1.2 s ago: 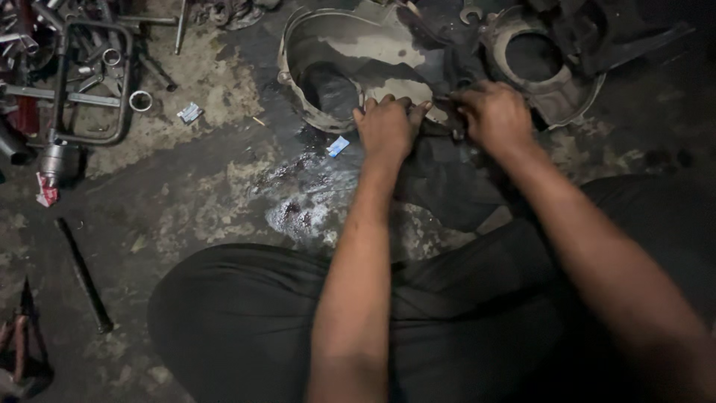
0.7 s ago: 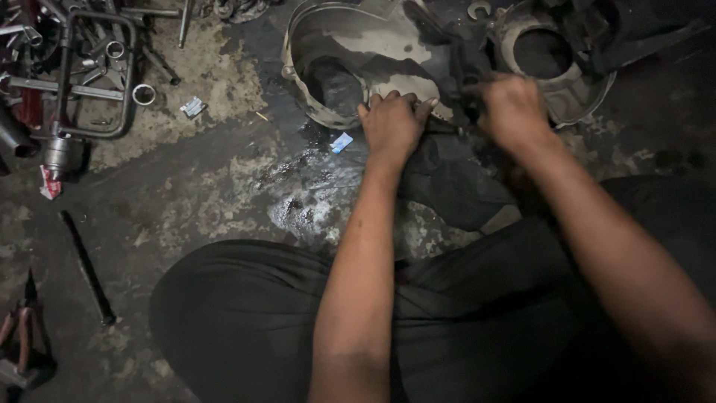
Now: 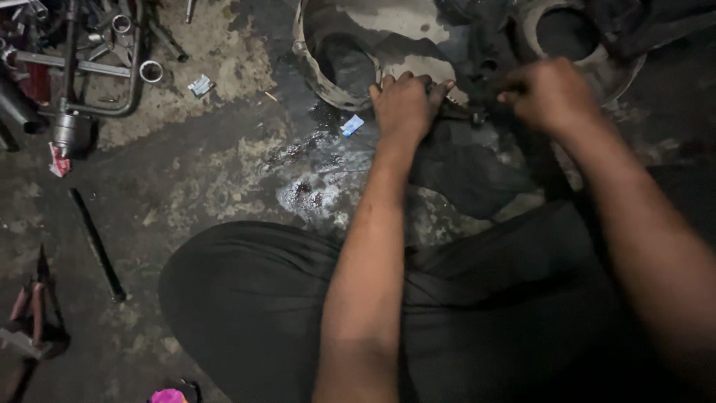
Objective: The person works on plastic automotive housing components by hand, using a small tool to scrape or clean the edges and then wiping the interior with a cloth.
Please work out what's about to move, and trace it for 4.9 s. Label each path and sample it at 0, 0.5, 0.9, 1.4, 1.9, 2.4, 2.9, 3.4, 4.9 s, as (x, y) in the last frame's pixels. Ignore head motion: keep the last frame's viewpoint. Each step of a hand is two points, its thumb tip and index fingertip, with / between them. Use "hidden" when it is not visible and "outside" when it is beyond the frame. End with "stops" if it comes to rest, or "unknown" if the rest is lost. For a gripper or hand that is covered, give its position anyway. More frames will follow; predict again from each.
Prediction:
small thin metal scraping tool: (500, 90) (493, 86) (486, 85) (485, 88) (508, 19) (493, 94) (488, 88) (481, 93) (541, 60)
right hand: (504, 101)/(509, 84) (497, 94)/(518, 78) (492, 96)/(504, 85) (489, 97)/(500, 87) (521, 50)/(532, 27) (492, 109)/(497, 91) (493, 96)/(504, 78) (486, 98)/(491, 78) (539, 71)/(557, 56)

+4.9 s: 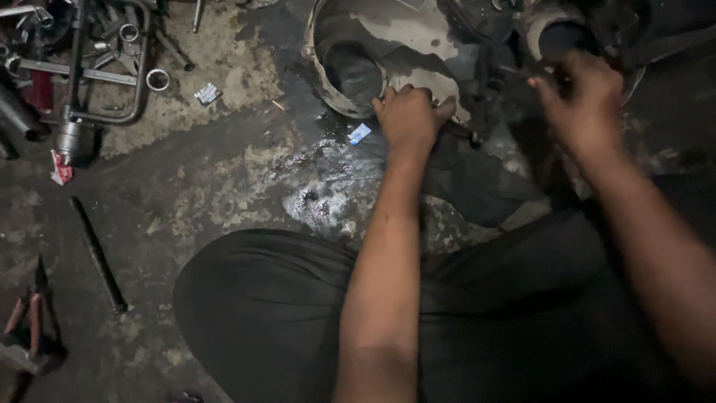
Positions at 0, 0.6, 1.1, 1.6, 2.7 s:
small thin metal scraping tool: (537, 74) (458, 62) (490, 72) hidden hidden
left hand: (452, 104)/(426, 102) (475, 68)/(461, 66) (484, 97)/(475, 71) (475, 104)/(465, 82) (478, 93)/(452, 92)
right hand: (535, 84)/(552, 70) (484, 89)/(489, 75) (500, 73)/(502, 65) (538, 65)/(540, 60) (562, 59)/(558, 47)

